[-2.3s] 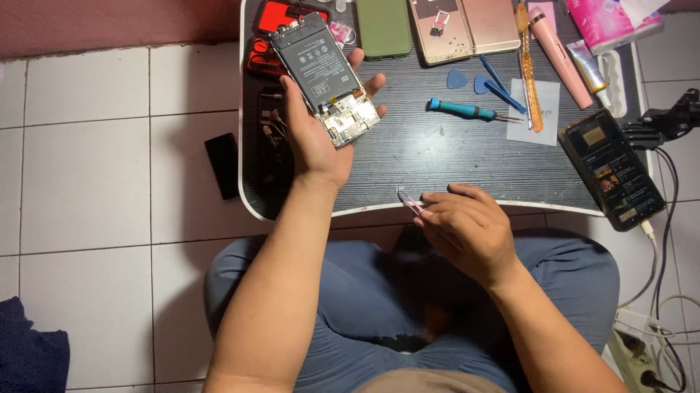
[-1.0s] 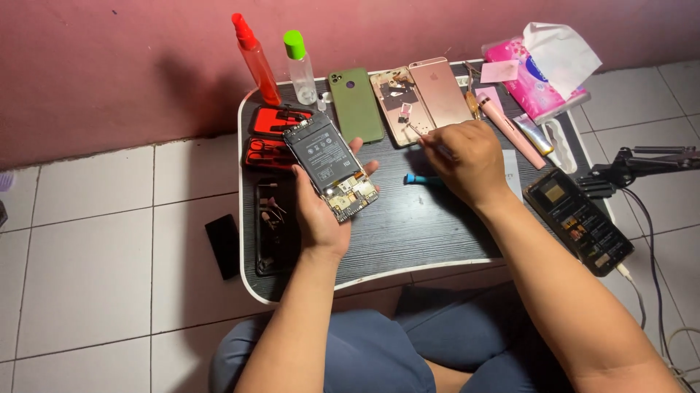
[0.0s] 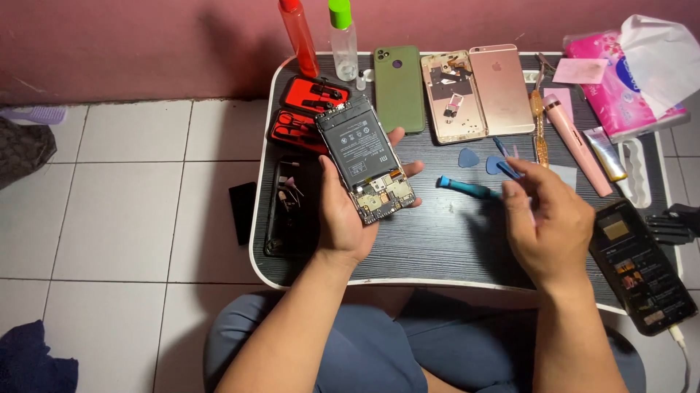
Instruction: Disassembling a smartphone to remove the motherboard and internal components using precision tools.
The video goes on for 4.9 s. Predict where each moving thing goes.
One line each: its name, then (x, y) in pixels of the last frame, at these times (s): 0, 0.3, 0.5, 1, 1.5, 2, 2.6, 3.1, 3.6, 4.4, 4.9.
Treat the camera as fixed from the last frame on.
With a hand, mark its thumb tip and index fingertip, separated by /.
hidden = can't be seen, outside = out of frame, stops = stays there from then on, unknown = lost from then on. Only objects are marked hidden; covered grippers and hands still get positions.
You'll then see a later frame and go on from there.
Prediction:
opened smartphone with battery: (365, 158) (375, 163) (371, 165) (360, 165) (359, 164) (360, 166) (364, 169) (368, 168) (391, 153) (432, 213) (417, 203)
phone motherboard: (384, 198) (391, 201) (386, 202) (377, 201) (376, 201) (378, 202) (386, 205) (390, 204) (427, 174) (447, 181) (418, 166)
pink tweezers: (514, 176) (472, 243) (466, 241) (446, 234) (432, 222) (449, 216) (428, 207) (478, 196) (479, 187) (511, 155) (512, 192)
left hand: (323, 155)/(381, 123) (326, 160)/(393, 135) (321, 161)/(390, 141) (310, 162)/(382, 142) (311, 161)/(381, 142) (311, 162)/(383, 144) (323, 166)/(387, 150) (324, 169)/(377, 137) (361, 163)/(383, 146) (401, 176)/(455, 186) (422, 184)/(439, 179)
right hand: (510, 184)/(514, 162) (462, 237)/(443, 224) (453, 236)/(444, 223) (438, 240)/(440, 232) (432, 243)/(434, 234) (452, 260)/(437, 232) (424, 220)/(405, 212) (469, 212)/(456, 215) (444, 203)/(461, 183) (472, 201)/(495, 137) (528, 183)/(494, 168)

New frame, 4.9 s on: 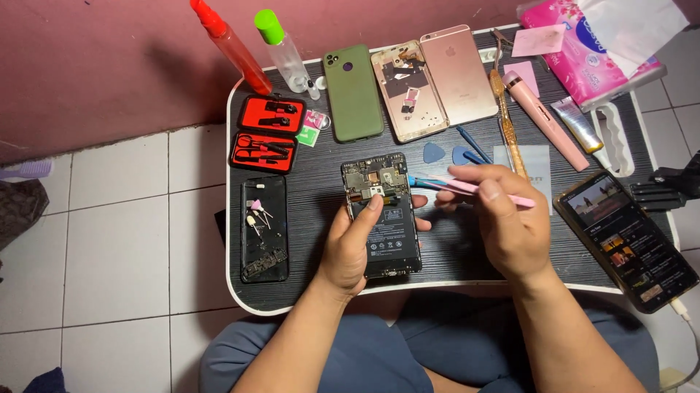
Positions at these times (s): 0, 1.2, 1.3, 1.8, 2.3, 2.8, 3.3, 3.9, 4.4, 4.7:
opened smartphone with battery: (381, 216) (388, 221) (387, 221) (389, 224) (389, 227) (382, 225) (370, 219) (403, 234) (386, 225) (345, 210)
phone motherboard: (375, 178) (383, 186) (382, 185) (385, 188) (389, 189) (382, 188) (369, 182) (406, 200) (440, 162) (421, 184)
pink tweezers: (477, 191) (471, 208) (470, 205) (463, 191) (468, 193) (481, 190) (449, 165) (462, 173) stops
left hand: (381, 196)/(400, 187) (398, 208)/(407, 198) (399, 208)/(407, 196) (398, 203)/(408, 200) (345, 187)/(418, 198) (347, 191)/(413, 195) (334, 187)/(399, 187) (361, 192)/(435, 201) (332, 188)/(417, 198) (276, 183)/(372, 184)
right hand: (490, 181)/(456, 168) (451, 199)/(450, 195) (451, 197)/(449, 193) (470, 181)/(454, 180) (472, 184)/(457, 178) (495, 184)/(478, 179) (484, 182)/(464, 174) (437, 200)/(439, 191) (474, 172)/(478, 172) (444, 204)/(444, 202)

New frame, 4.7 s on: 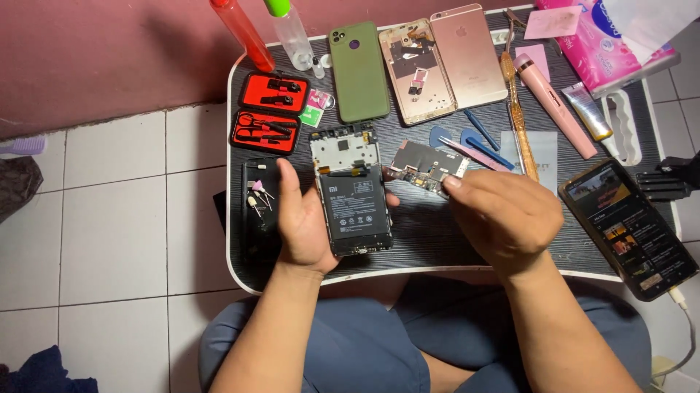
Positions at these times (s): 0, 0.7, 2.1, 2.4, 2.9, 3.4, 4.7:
opened smartphone with battery: (351, 192) (335, 189) (361, 192) (352, 187) (342, 190) stops
phone motherboard: (429, 167) (421, 165) (466, 140) (470, 141) (427, 169) (429, 176) (393, 185)
blue plastic pry tool: (489, 153) (489, 153) (489, 153) (489, 153) (489, 153) (489, 153) (501, 130)
left hand: (280, 163)/(378, 167) (251, 172)/(357, 151) (361, 180)/(349, 147) (383, 213)/(330, 123) (377, 203)/(344, 131) (370, 202)/(366, 143) (319, 190)/(378, 143)
right hand: (452, 188)/(452, 186) (442, 187)/(445, 185) (489, 158)/(493, 153) (496, 153)/(506, 145) (442, 190)/(445, 185) (450, 201)/(444, 204) (507, 142)/(503, 117)

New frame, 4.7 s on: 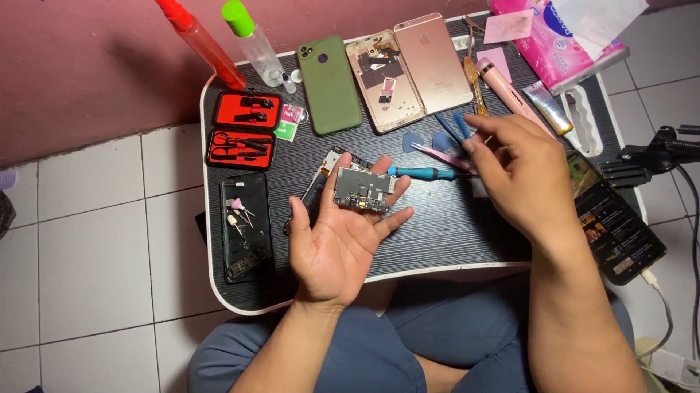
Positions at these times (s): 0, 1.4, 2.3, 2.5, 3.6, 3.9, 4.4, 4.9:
phone motherboard: (364, 190) (379, 184) (385, 184) (385, 185) (379, 182) (381, 182) (390, 185) (390, 184)
blue plastic pry tool: (464, 129) (413, 179) (399, 192) (399, 199) (377, 193) (393, 198) (412, 175) (404, 193)
left hand: (291, 200)/(347, 150) (316, 195)/(357, 154) (324, 203)/(361, 150) (328, 204)/(361, 151) (320, 213)/(352, 154) (322, 211)/(357, 150) (324, 207)/(372, 146) (324, 202)/(371, 150)
right hand: (470, 140)/(464, 117) (415, 183)/(417, 172) (395, 193)/(392, 187) (392, 197)/(389, 193) (376, 212)/(385, 208) (393, 204)/(393, 199) (412, 173)/(405, 162) (404, 194)/(401, 189)

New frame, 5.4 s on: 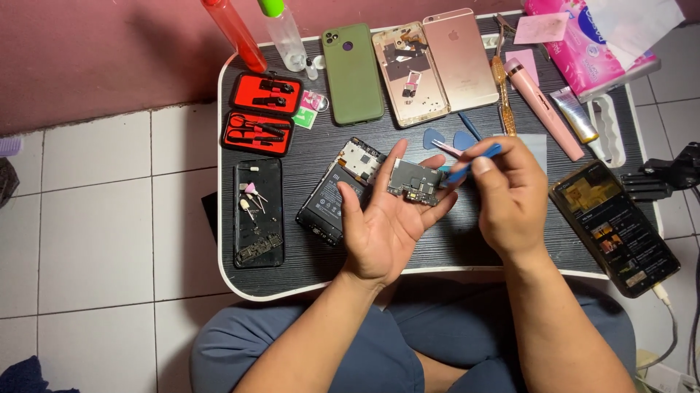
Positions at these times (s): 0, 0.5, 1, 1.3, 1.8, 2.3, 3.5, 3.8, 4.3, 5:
phone motherboard: (416, 181) (285, 143) (276, 147) (278, 149) (276, 148) (282, 152) (396, 197) (425, 176) (430, 168) (416, 170)
blue plastic pry tool: (470, 166) (434, 195) (430, 196) (459, 163) (446, 57) (478, 8) (473, 141) stops
small black camera module: hidden (408, 191) (407, 193) (421, 165) (419, 82) (428, 79) stops
left hand: (339, 186)/(403, 139) (195, 171)/(249, 108) (186, 177)/(237, 112) (187, 176)/(238, 114) (185, 174)/(237, 111) (185, 176)/(245, 112) (367, 184)/(394, 136) (360, 172)/(388, 131) (396, 188)/(394, 159) (398, 187)/(414, 174)
right hand: (479, 160)/(471, 156) (423, 200)/(420, 195) (412, 196)/(426, 189) (429, 165)/(431, 168) (418, 76)/(438, 88) (458, 20)/(475, 31) (415, 183)/(407, 170) (449, 171)/(444, 170) (454, 179)/(454, 183) (412, 192)/(410, 198)

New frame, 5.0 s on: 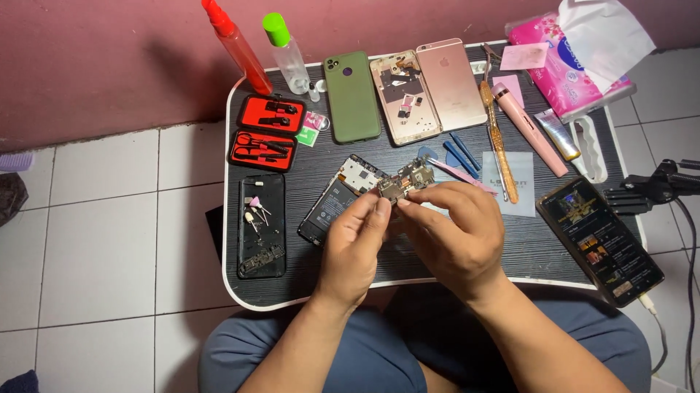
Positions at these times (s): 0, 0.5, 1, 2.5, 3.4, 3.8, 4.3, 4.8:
phone motherboard: (406, 182) (398, 187) (399, 187) (394, 190) (396, 194) (396, 192) (407, 189) (454, 131)
left hand: (389, 197)/(404, 186) (371, 191)/(389, 193) (383, 203)/(389, 174) (378, 195)/(387, 177) (363, 194)/(383, 197) (355, 194)/(367, 174) (342, 209)/(318, 172) (355, 228)/(326, 182)
right hand: (403, 203)/(400, 208) (411, 199)/(425, 189) (412, 201)/(431, 191) (417, 198)/(407, 196) (418, 203)/(410, 200) (413, 206)/(416, 200) (422, 201)/(426, 197) (465, 146)/(475, 141)

